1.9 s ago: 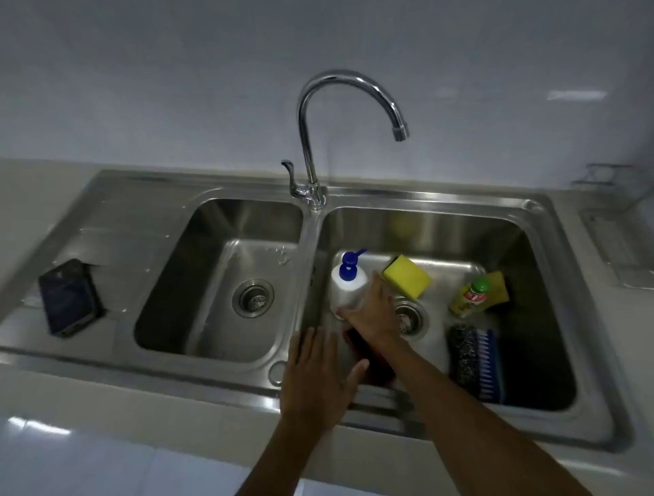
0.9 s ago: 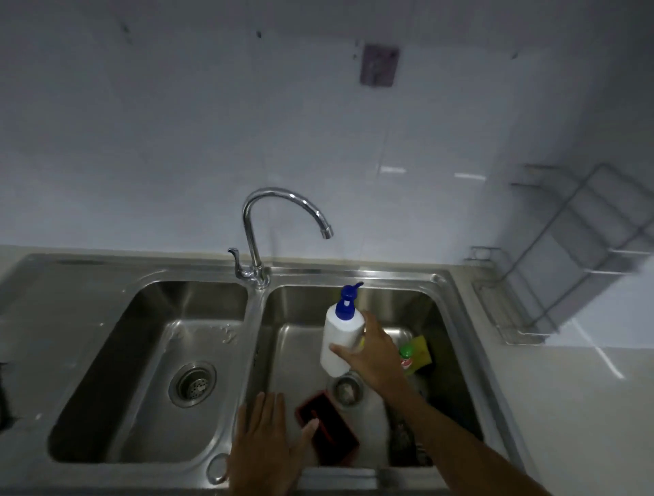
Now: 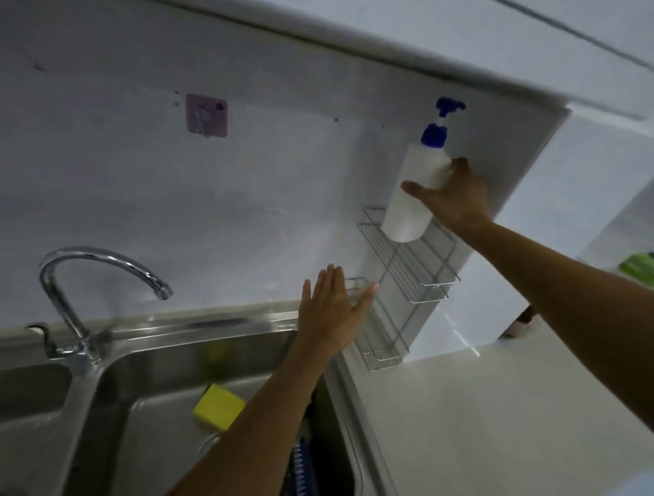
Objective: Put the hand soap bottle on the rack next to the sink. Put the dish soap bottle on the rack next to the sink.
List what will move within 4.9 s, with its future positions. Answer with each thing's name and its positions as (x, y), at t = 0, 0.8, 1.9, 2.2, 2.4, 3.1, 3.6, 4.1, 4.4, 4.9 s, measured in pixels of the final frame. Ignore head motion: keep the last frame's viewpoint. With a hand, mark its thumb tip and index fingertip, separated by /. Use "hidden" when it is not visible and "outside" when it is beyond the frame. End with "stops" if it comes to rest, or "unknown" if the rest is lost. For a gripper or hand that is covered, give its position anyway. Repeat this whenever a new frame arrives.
white soap bottle with blue pump: (418, 184) (390, 194) stops
yellow dish soap bottle with green cap: (281, 409) (281, 409) (281, 409) (281, 409) (281, 409) (277, 413) (289, 384) (387, 218) (414, 215) (395, 213)
left hand: (373, 286)/(337, 263) (410, 266)/(383, 247) (191, 421)/(158, 403) (193, 473)/(162, 458) (204, 478)/(177, 461) (221, 491)/(192, 464) (230, 454)/(201, 429) (368, 257)/(336, 243) (404, 246)/(374, 236) (392, 246)/(378, 237)
right hand: (405, 184)/(445, 165) (376, 188)/(417, 177) (252, 402)/(263, 381) (244, 453)/(255, 433) (257, 462)/(265, 449) (264, 425)/(279, 405) (275, 389)/(297, 371) (375, 211)/(401, 207) (403, 207)/(426, 205) (384, 214)/(405, 205)

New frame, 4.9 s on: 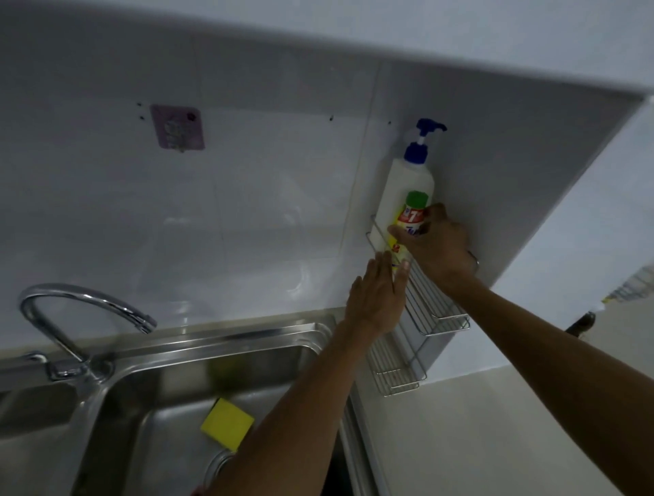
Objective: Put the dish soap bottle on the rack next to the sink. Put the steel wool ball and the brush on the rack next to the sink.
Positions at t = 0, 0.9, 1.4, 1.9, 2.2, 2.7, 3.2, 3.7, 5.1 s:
steel wool ball: outside outside outside (278, 488) (274, 447) (390, 305) (445, 282) (433, 281) (414, 296)
blue scrub brush with white bristles: outside outside outside (293, 491) (290, 447) (435, 306) (481, 275) (454, 269) (447, 300)
left hand: (402, 266)/(387, 251) (203, 413)/(187, 389) outside/(264, 484) outside/(274, 460) (280, 472)/(277, 411) (402, 340)/(373, 258) (454, 296)/(438, 282) (438, 301)/(414, 262) (229, 428)/(201, 399)
right hand: (391, 228)/(419, 215) (247, 385)/(269, 373) outside/(316, 475) outside (277, 464)/(299, 445) (414, 308)/(417, 313) (482, 277)/(480, 276) (463, 278)/(459, 274) (256, 415)/(259, 403)

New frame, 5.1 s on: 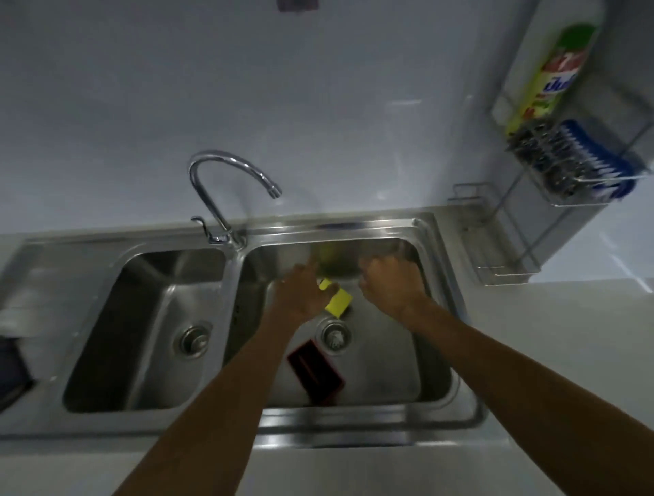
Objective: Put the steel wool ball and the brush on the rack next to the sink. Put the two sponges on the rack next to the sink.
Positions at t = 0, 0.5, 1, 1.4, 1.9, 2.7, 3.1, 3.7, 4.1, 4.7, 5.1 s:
yellow and green sponge: (335, 299) (334, 296) (325, 294) (337, 303) (335, 302) (303, 314) (309, 308) (323, 287) (370, 250) (486, 199) (474, 204)
yellow and green sponge: hidden (396, 299) (380, 300) (368, 293) (352, 294) (329, 296) (323, 285) (334, 278) (381, 243) (497, 191) (482, 196)
left hand: (341, 280)/(317, 261) (342, 298)/(315, 291) (347, 298)/(309, 280) (340, 295)/(342, 296) (333, 295)/(333, 299) (308, 308)/(307, 310) (310, 289)/(300, 301) (307, 270)/(325, 277) (355, 234)/(372, 239) (476, 184)/(479, 209) (464, 203)/(462, 200)
right hand: (365, 271)/(367, 265) (403, 303)/(405, 296) (384, 304)/(395, 278) (361, 301)/(375, 287) (351, 300)/(350, 299) (329, 301)/(349, 295) (326, 295)/(329, 282) (322, 287)/(335, 272) (383, 240)/(387, 225) (503, 190)/(504, 177) (488, 197)/(489, 187)

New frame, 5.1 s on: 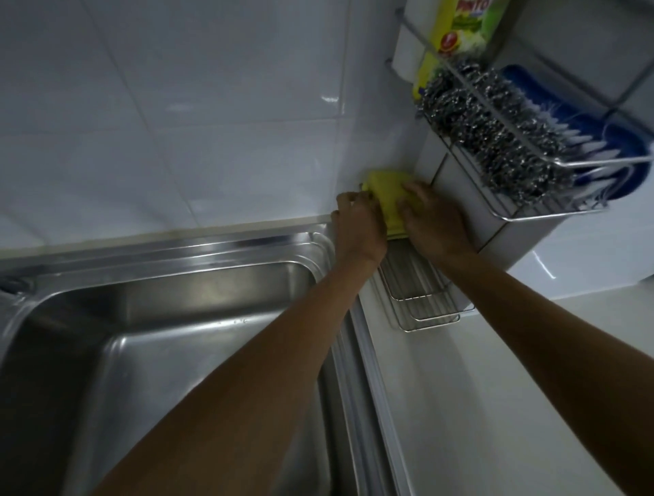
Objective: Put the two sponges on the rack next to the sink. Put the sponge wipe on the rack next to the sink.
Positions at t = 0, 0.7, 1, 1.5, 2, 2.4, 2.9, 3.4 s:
red and black sponge wipe: (184, 490) (184, 490) (184, 490) (166, 475) (240, 398) (395, 283) (429, 279) (416, 276)
left hand: (370, 210)/(370, 204) (277, 268)/(271, 245) (127, 453)/(112, 416) outside/(76, 493) outside/(94, 455) (330, 400)/(290, 333) (403, 361)/(360, 306) (399, 351)/(361, 300)
right hand: (401, 200)/(402, 185) (321, 246)/(347, 229) (158, 439)/(185, 403) (149, 491)/(164, 457) (203, 390)/(233, 384) (366, 263)/(392, 262) (418, 258)/(444, 256) (408, 257)/(427, 244)

